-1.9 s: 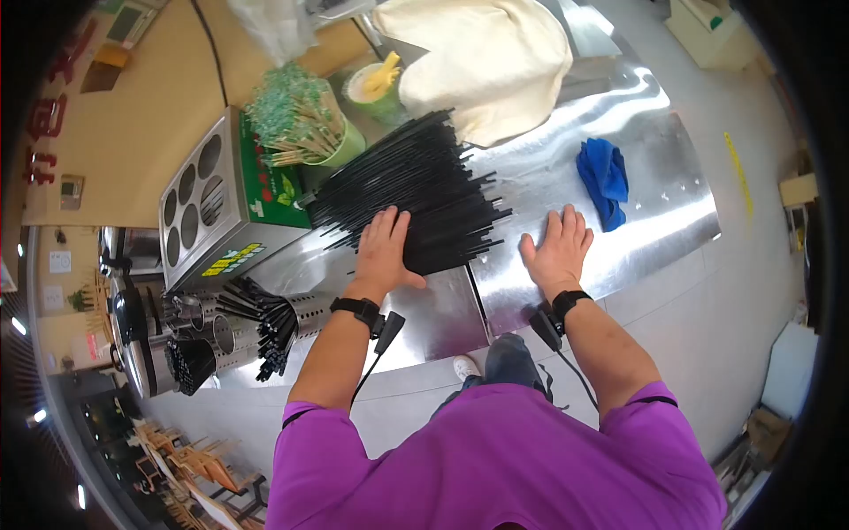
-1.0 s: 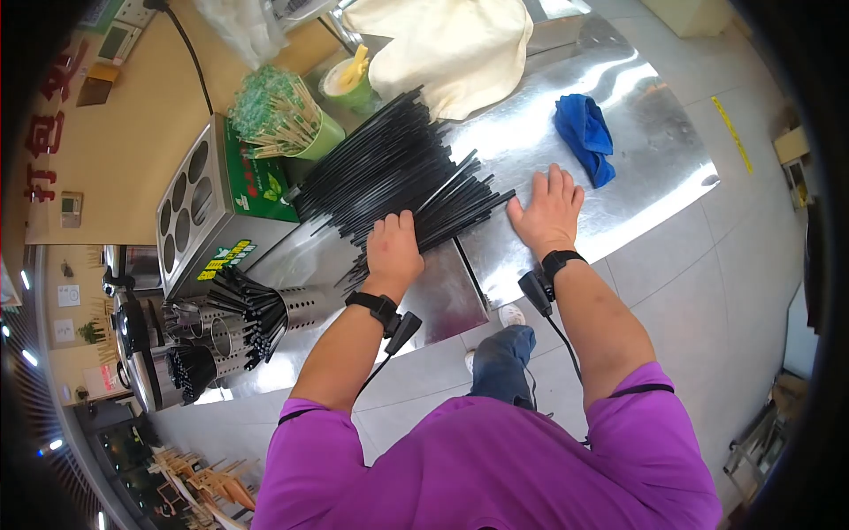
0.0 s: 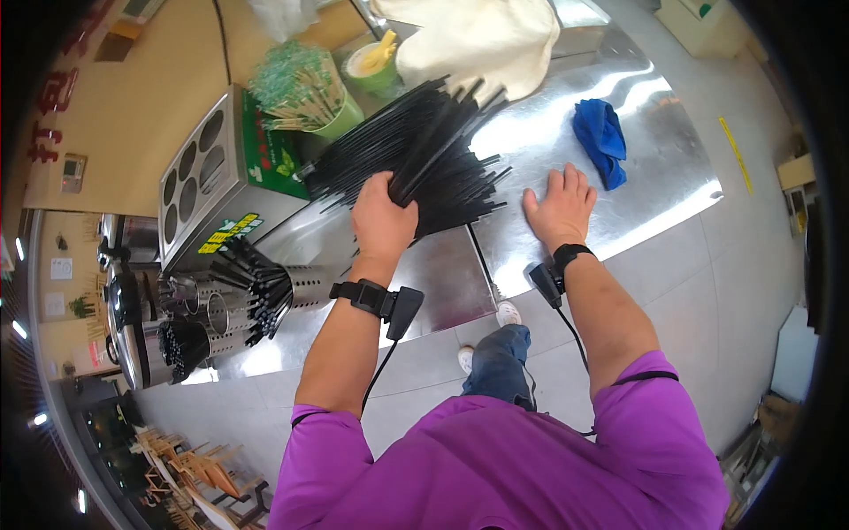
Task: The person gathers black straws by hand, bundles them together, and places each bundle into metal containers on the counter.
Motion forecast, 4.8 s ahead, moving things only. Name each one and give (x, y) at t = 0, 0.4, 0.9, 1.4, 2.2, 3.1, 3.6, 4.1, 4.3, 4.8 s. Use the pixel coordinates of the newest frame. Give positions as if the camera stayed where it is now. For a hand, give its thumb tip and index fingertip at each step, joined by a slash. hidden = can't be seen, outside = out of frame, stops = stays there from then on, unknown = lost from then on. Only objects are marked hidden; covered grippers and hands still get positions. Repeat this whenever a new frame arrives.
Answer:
bundle of black straws: (422, 156) (99, 351) (223, 284) (204, 270) (248, 267) (246, 272) (246, 272) hidden hidden hidden
bundle of black straws: hidden hidden hidden hidden hidden hidden (421, 218) (450, 227) (454, 230) (458, 238)
left hand: (407, 199)/(393, 179) (144, 302)/(112, 293) (261, 290)/(250, 287) (241, 268)/(229, 268) (275, 287)/(269, 281) (348, 335)/(315, 324) (417, 247)/(379, 196) (438, 274)/(405, 233) (448, 283)/(411, 238) (449, 294)/(428, 257)

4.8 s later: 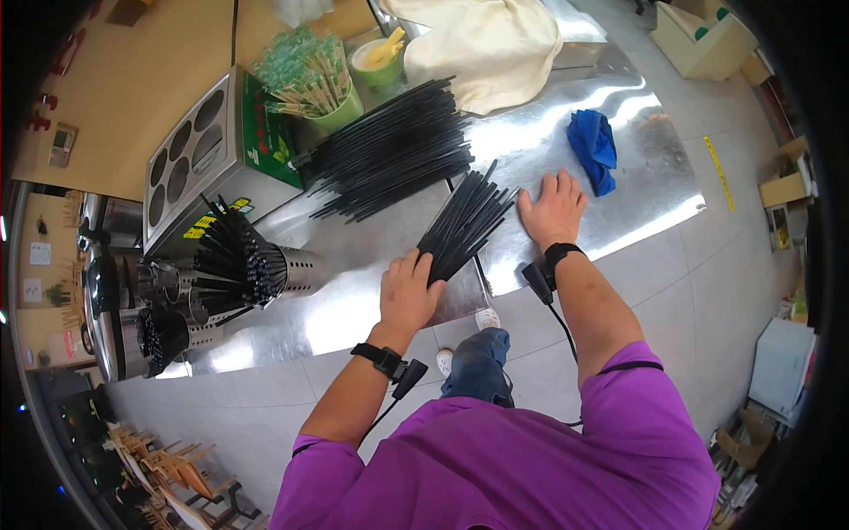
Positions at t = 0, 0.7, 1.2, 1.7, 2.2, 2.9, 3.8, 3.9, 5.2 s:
bundle of black straws: (454, 235) (464, 241) (443, 252) (443, 246) (444, 241) (450, 254) (447, 237) (433, 228) (199, 252)
left hand: (442, 289)/(423, 251) (457, 284)/(444, 253) (444, 307)/(426, 252) (430, 278)/(423, 236) (419, 260)/(419, 242) (425, 276)/(424, 262) (422, 271)/(417, 250) (415, 271)/(408, 249) (152, 336)/(108, 265)
right hand: (526, 193)/(548, 180) (526, 192)/(548, 180) (526, 193)/(548, 181) (526, 193)/(548, 181) (526, 192)/(548, 181) (526, 194)/(548, 179) (526, 194)/(550, 179) (526, 195)/(549, 179) (188, 291)/(190, 262)

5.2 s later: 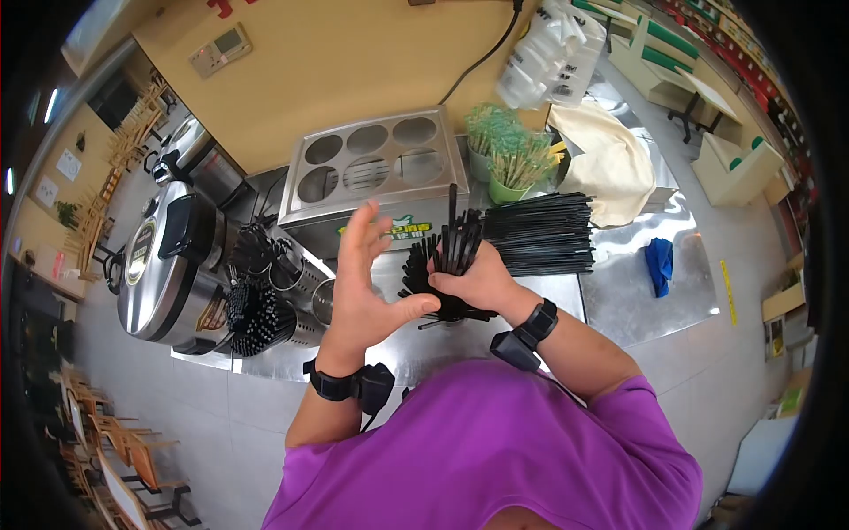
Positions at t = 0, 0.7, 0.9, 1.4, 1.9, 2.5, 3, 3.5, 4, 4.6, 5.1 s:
large bunch of black straws: (438, 281) (455, 279) (463, 278) (456, 274) (466, 286) (466, 273) (473, 287) (474, 289) (468, 292) (476, 285) (476, 285)
left hand: (441, 307)/(375, 208) (476, 286)/(479, 259) (479, 312)/(464, 253) (449, 328)/(436, 241) (471, 338)/(451, 256) (478, 308)/(452, 252) (484, 319)/(465, 261) (478, 321)/(466, 272) (458, 339)/(439, 259) (449, 266)/(447, 245) (449, 253)/(453, 244)
right hand: (430, 281)/(436, 257) (485, 324)/(488, 258) (504, 333)/(519, 253) (474, 327)/(468, 231) unknown

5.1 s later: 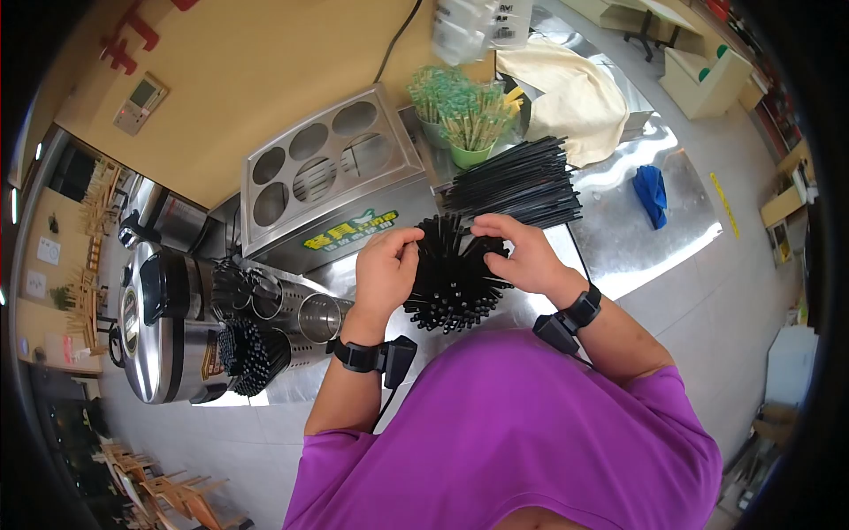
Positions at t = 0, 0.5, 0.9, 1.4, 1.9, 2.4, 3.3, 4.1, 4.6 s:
single black straw: hidden (464, 241) (538, 219) (530, 222) (531, 221) (522, 211) (466, 175) (545, 217) (430, 228)
single black straw: hidden hidden hidden hidden hidden (416, 237) (354, 239) (346, 220) (394, 242)
left hand: (415, 245)/(417, 234) (411, 242)/(413, 227) (376, 237)/(375, 221) (406, 241)/(413, 218) (407, 232)/(416, 227) (408, 230)/(406, 227) (369, 239)/(351, 215) (439, 265)/(445, 237) (447, 261)/(443, 239)
right hand: (490, 255)/(480, 220) (486, 236)/(482, 226) (576, 185)/(578, 175) (603, 216)/(604, 215) (604, 219)/(604, 217) (606, 217)/(604, 213) (572, 218)/(571, 218) (459, 266)/(464, 256) (455, 278)/(454, 267)

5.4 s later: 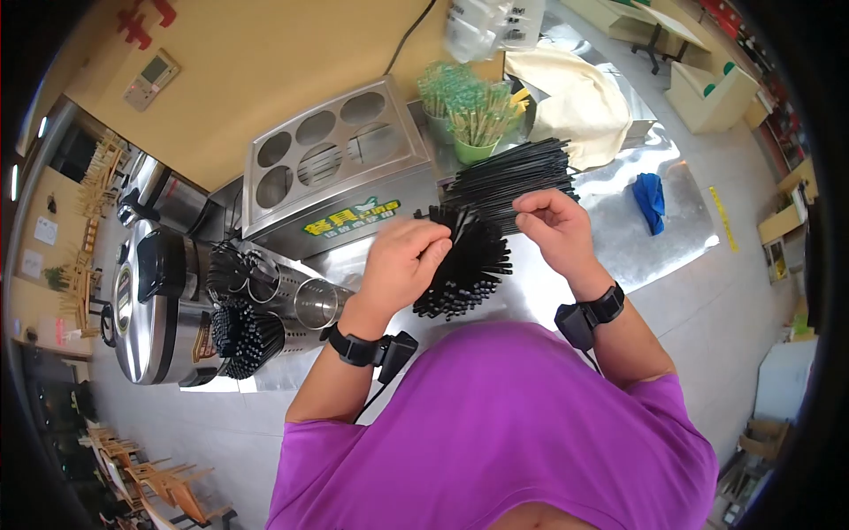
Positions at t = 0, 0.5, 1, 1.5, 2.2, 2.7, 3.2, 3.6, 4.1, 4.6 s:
bundle of black straws: hidden hidden (524, 219) (524, 226) (523, 256) (525, 255) (564, 230) (401, 224) (437, 232) (409, 249)
right hand: (518, 218)/(519, 205) (568, 259)/(569, 235) unknown

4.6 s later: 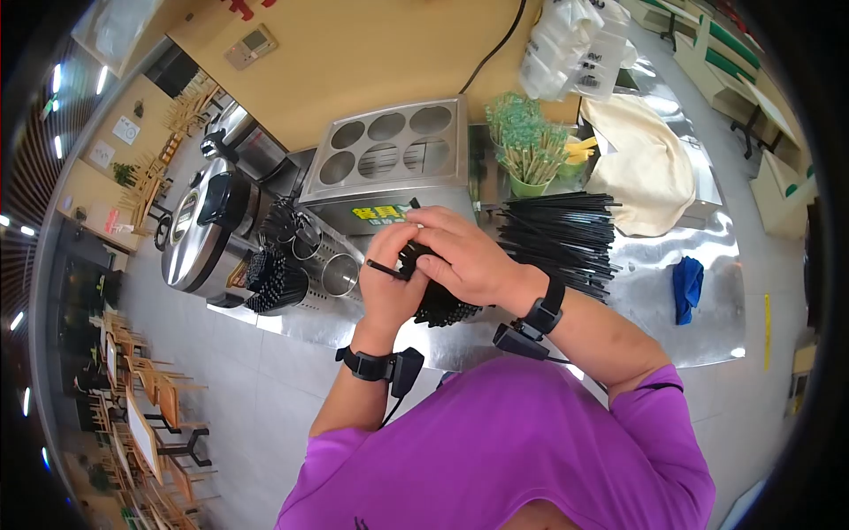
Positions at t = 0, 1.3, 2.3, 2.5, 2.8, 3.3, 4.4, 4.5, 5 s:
large bunch of black straws: (442, 294) (448, 258) stops
bundle of black straws: hidden hidden hidden hidden hidden (551, 280) (554, 273) (557, 272) (592, 235)
left hand: (430, 260)/(418, 228) (465, 300)/(411, 237) (467, 304)/(432, 235) (470, 297)/(433, 243) (470, 298)/(434, 251) (454, 336)/(422, 303) (450, 339)/(434, 316) (452, 337)/(439, 317) (509, 382)/(540, 330)
right hand: (425, 264)/(414, 232) (460, 301)/(470, 216) (454, 312)/(452, 219) (453, 311)/(451, 226) (453, 310)/(457, 234) (561, 310)/(571, 250) (564, 279)/(563, 272) (569, 277)/(567, 271) (622, 259)/(620, 248)

